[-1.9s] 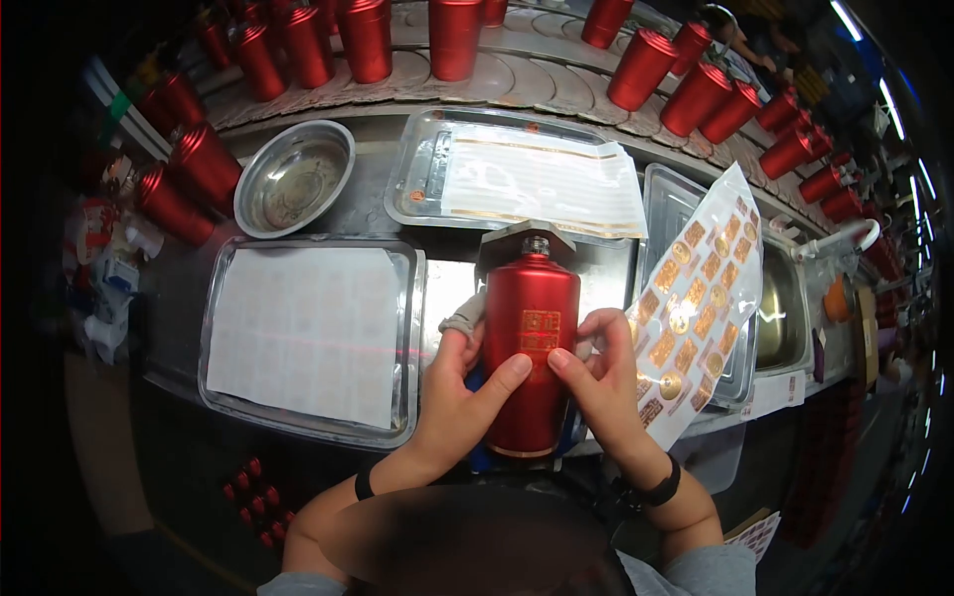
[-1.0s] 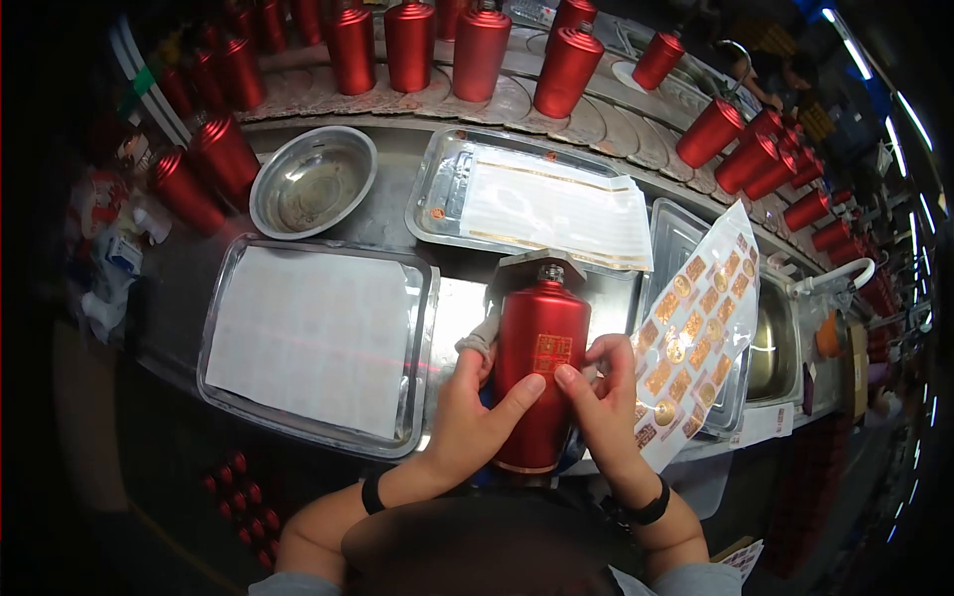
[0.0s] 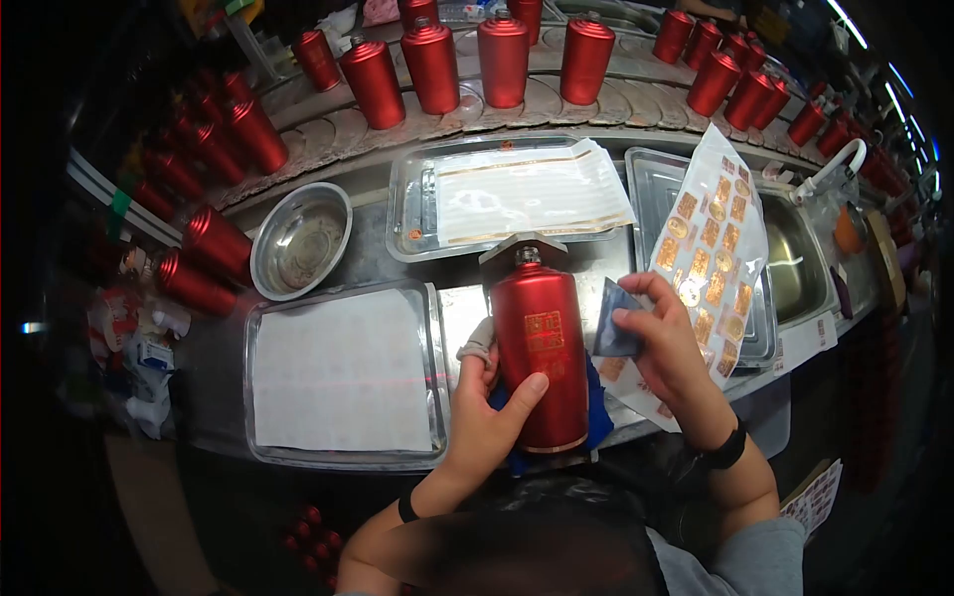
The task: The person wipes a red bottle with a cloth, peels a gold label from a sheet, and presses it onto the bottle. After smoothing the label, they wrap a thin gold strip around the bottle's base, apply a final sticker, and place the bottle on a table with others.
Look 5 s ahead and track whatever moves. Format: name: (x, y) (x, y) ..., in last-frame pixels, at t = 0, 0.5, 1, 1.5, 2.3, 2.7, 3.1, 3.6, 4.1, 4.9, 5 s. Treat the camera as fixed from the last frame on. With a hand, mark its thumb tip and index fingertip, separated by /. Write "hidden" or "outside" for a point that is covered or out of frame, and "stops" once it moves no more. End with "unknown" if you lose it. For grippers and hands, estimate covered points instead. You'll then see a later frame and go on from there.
red bottle with gold label: (543, 355) (540, 352) (538, 347) (550, 355) (536, 372) (525, 377) (539, 366) (553, 409) outside outside outside
small dark blue scraper card: (616, 320) (558, 387) (535, 442) (571, 388) (551, 294) (576, 361) (683, 380) (541, 461) (375, 515) hidden hidden
left hand: (542, 378)/(501, 321) (521, 371)/(493, 319) (498, 373)/(478, 326) (552, 361)/(565, 314) (494, 384)/(487, 332) (468, 357)/(469, 348) (505, 274)/(491, 286) (480, 315)/(492, 314) outside outside outside
right hand: (622, 300)/(622, 293) (574, 414)/(574, 408) (558, 459)/(553, 458) (598, 403)/(589, 394) (546, 301)/(554, 284) (584, 364)/(583, 361) (681, 359)/(679, 359) (560, 505)/(558, 433) (428, 532)/(366, 525) (495, 393)/(495, 377) (493, 388)/(491, 370)

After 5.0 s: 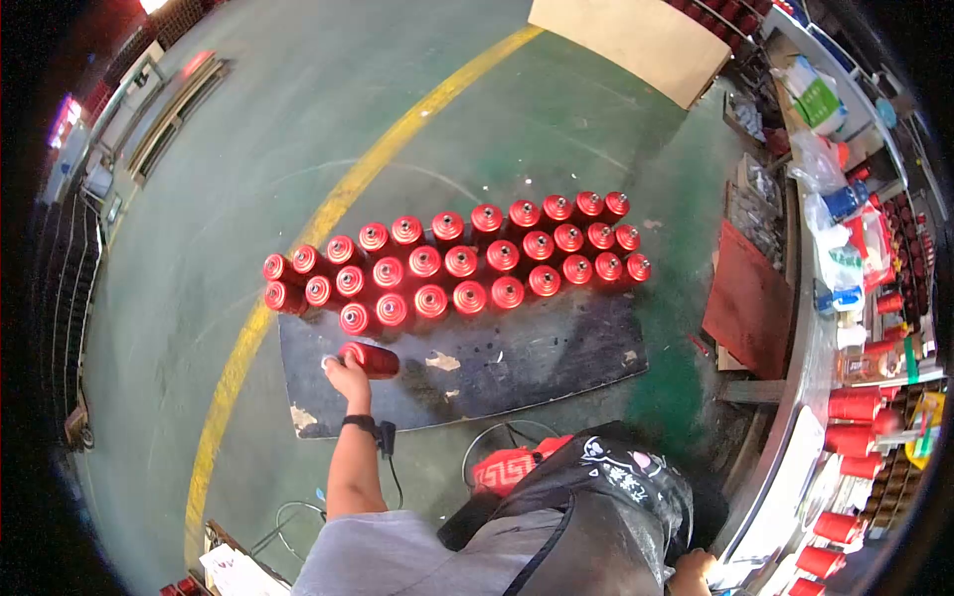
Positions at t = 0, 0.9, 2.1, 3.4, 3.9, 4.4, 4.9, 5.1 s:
red bottle with gold label: (370, 361) (310, 325) hidden hidden hidden hidden hidden hidden
translucent white cover sheet: (778, 493) (778, 493) (772, 491) (770, 496) (826, 485) (830, 570) hidden outside
left hand: (347, 352)/(339, 359) (308, 318)/(297, 322) (738, 556)/(748, 555) (794, 527)/(797, 528) (866, 519)/(867, 524) unknown
right hand: (682, 561)/(686, 560) (678, 575)/(682, 572) outside outside outside outside outside outside

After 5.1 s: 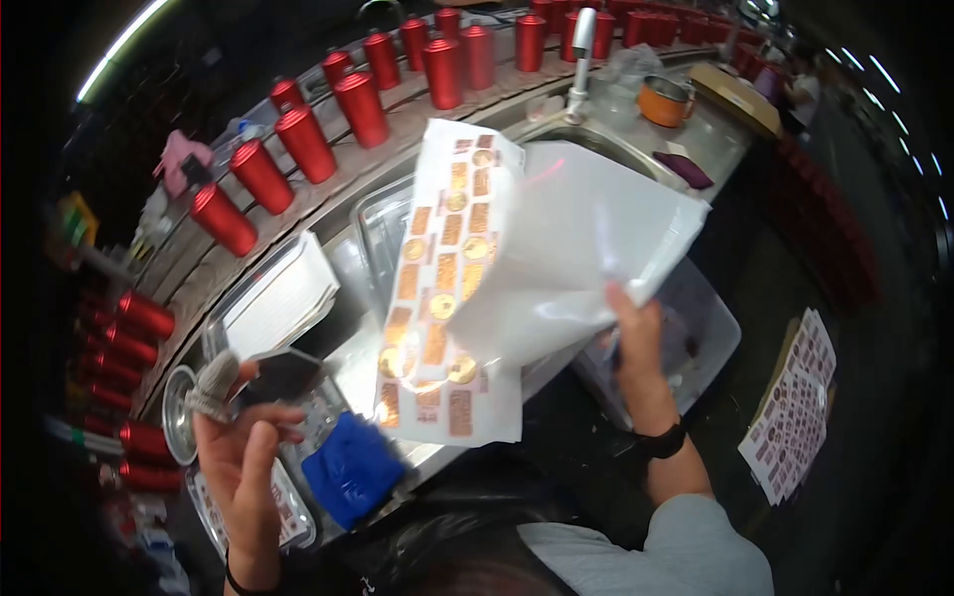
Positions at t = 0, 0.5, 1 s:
small dark blue scraper card: (549, 412) (673, 379) hidden
translucent white cover sheet: (574, 246) (650, 359) (618, 359)
left hand: (263, 424)/(226, 362) (224, 392)/(213, 367) (221, 380)/(215, 358)
right hand: (608, 287)/(607, 282) (678, 348)/(675, 355) (660, 244)/(658, 239)

